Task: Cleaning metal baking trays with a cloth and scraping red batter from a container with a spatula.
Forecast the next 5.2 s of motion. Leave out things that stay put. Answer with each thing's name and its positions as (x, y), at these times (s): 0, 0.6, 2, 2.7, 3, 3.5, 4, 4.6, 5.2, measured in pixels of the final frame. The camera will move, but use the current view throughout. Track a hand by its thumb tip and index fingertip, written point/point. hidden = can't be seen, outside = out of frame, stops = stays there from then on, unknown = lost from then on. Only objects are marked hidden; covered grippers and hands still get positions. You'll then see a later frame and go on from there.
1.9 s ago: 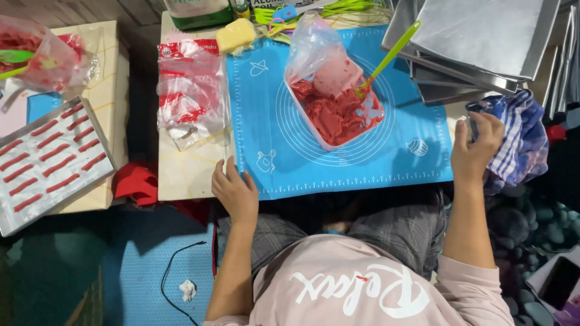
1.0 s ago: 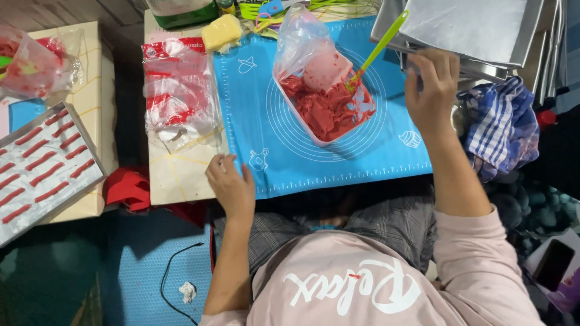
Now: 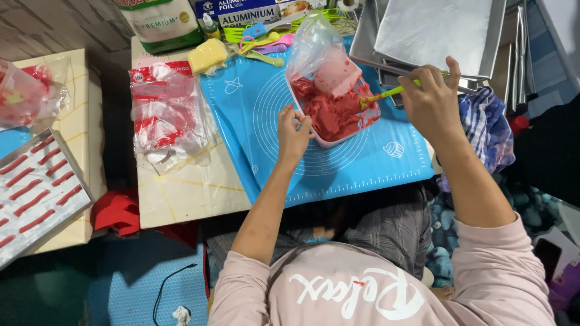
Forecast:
green spatula: (395, 91) (406, 77) (394, 93) (369, 112) (376, 113) (378, 117) (379, 116) (372, 116) (345, 113)
plastic container of red batter: (335, 102) (340, 98) (338, 98) (324, 116) stops
left hand: (311, 120)/(304, 126) (427, 244)/(435, 211) (318, 110)/(291, 99) (292, 119)/(278, 94) (295, 114)/(279, 88) stops
right hand: (406, 90)/(400, 80) (550, 18)/(556, 2) (408, 90)/(411, 89) (389, 115)/(380, 103) (403, 114)/(387, 109) (395, 120)/(394, 115) (406, 123)/(408, 116) (401, 110)/(406, 120) (367, 104)/(370, 116)

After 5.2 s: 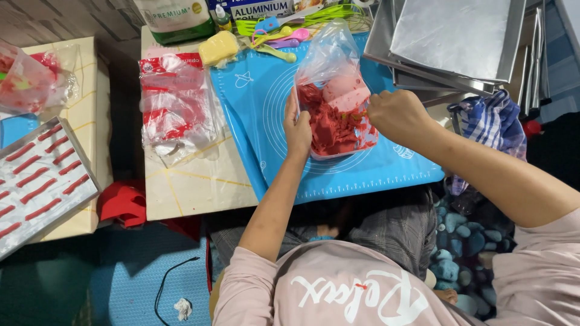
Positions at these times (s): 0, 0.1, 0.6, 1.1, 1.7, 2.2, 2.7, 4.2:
green spatula: (359, 113) (363, 112) (381, 114) (394, 115) (400, 115) (395, 113) (399, 114) (398, 118)
pink dough scraper: (346, 91) (346, 91) (346, 91) (346, 91) (346, 91) (346, 91) (346, 91) (361, 114)
left hand: (306, 115)/(292, 84) (306, 115)/(291, 85) (305, 117)/(294, 90) (305, 115)/(294, 90) (304, 116)/(293, 90) (306, 116)/(294, 88) (316, 108)/(307, 86) (349, 124)/(346, 122)
right hand: (381, 105)/(384, 117) (385, 106)/(390, 118) (398, 110)/(403, 110) (422, 114)/(424, 109) (432, 116)/(437, 108) (426, 110)/(428, 110) (434, 114)/(434, 116) (416, 123)/(422, 121)

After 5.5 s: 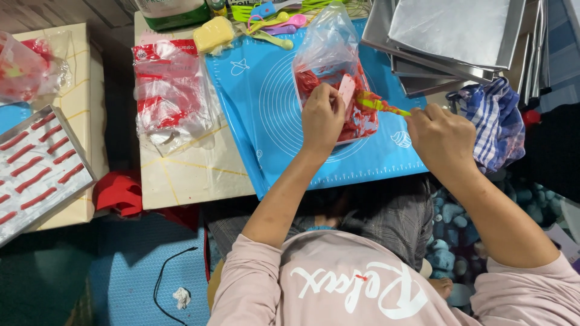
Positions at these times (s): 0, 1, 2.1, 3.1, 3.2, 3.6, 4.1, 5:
green spatula: (388, 108) (385, 108) (364, 91) (386, 112) (400, 90) (360, 60) (372, 65) (370, 104)
pink dough scraper: (345, 93) (359, 93) (329, 115) (326, 109) (324, 108) stops
left hand: (339, 99)/(335, 99) (358, 101)/(354, 102) (317, 126)/(319, 128) (315, 120)/(314, 116) (314, 113)/(313, 113) (312, 111)/(304, 104) (313, 120)/(295, 93) (318, 118)/(298, 97)
right hand: (410, 116)/(417, 115) (410, 109)/(417, 118) (384, 130)/(378, 114) (423, 144)/(417, 125) (438, 112)/(430, 97) (395, 52)/(392, 52) (408, 65)/(408, 65) (407, 112)/(399, 110)

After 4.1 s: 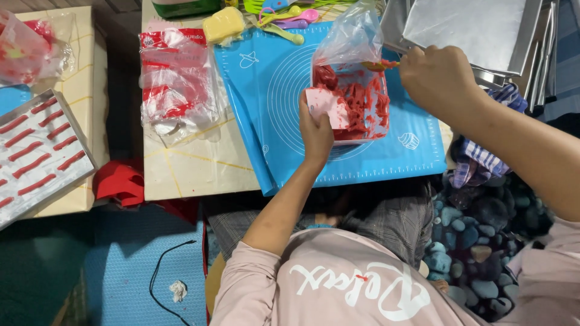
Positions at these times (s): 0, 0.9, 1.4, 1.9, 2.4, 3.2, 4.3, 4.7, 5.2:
green spatula: (386, 65) (383, 105) (371, 100) (384, 118) (377, 110) (383, 105) (375, 116) (378, 126) (393, 127)
pink dough scraper: (327, 108) (330, 108) (328, 110) (331, 108) (335, 106) (338, 107) (341, 99) (337, 101) (347, 106)
left hand: (322, 118)/(305, 90) (327, 117)/(308, 94) (326, 119)/(305, 95) (328, 116)/(310, 92) (332, 101)/(324, 112) (338, 106)/(333, 122) (326, 94)/(330, 116) (326, 94)/(331, 114) (343, 104)/(339, 111)
right hand: (423, 67)/(424, 67) (421, 115)/(413, 113) (401, 114)/(401, 115) (417, 128)/(406, 122) (410, 126)/(402, 118) (407, 118)/(410, 118) (394, 155)/(393, 137) (402, 163)/(398, 146) (437, 147)/(426, 137)

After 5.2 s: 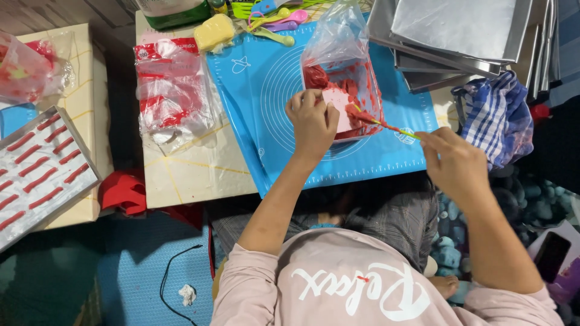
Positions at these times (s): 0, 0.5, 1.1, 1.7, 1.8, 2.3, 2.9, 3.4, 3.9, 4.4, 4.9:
green spatula: (384, 125) (391, 102) (396, 94) (361, 96) (360, 95) (375, 93) (374, 97) (366, 104) (375, 118) (395, 92) (374, 98)
left hand: (333, 105)/(330, 113) (331, 109)/(326, 111) (329, 112)/(325, 116) (330, 113)/(328, 120) (330, 111)/(328, 120) (329, 111)/(328, 121) (344, 114)/(337, 121) (349, 114)/(342, 117) (347, 110)/(340, 117) (351, 113)/(339, 121) (353, 113)/(345, 118)
right hand: (430, 143)/(418, 133) (418, 96)/(423, 93) (427, 87)/(430, 85) (387, 86)/(392, 99) (386, 85)/(390, 99) (398, 86)/(407, 103) (390, 123)/(388, 112) (390, 132)/(385, 121) (404, 143)/(398, 133) (411, 129)/(408, 114) (388, 134)/(382, 123)

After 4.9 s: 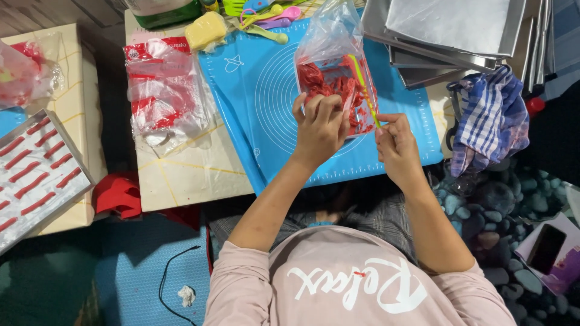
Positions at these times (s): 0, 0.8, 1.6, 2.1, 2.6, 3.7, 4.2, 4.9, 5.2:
green spatula: (367, 94) (399, 118) (375, 113) (376, 110) (375, 102) (379, 111) (382, 129) (384, 117) (384, 117)
pink dough scraper: hidden (330, 99) (331, 107) (333, 103) (344, 102) (342, 106) (327, 92) (336, 100) (322, 88)
left hand: (346, 110)/(339, 114) (321, 98)/(318, 107) (327, 105)/(320, 126) (326, 99)/(322, 114) (341, 107)/(334, 118) (342, 107)/(333, 113) (318, 90)/(314, 111) (326, 100)/(320, 117) (312, 92)/(311, 112)
right hand: (382, 130)/(376, 119) (423, 149)/(423, 130) (408, 133)/(398, 124) (404, 130)/(393, 120) (404, 124)/(396, 114) (399, 140)/(394, 129) (409, 152)/(401, 139) (404, 134)/(397, 127) (410, 138)/(400, 129)

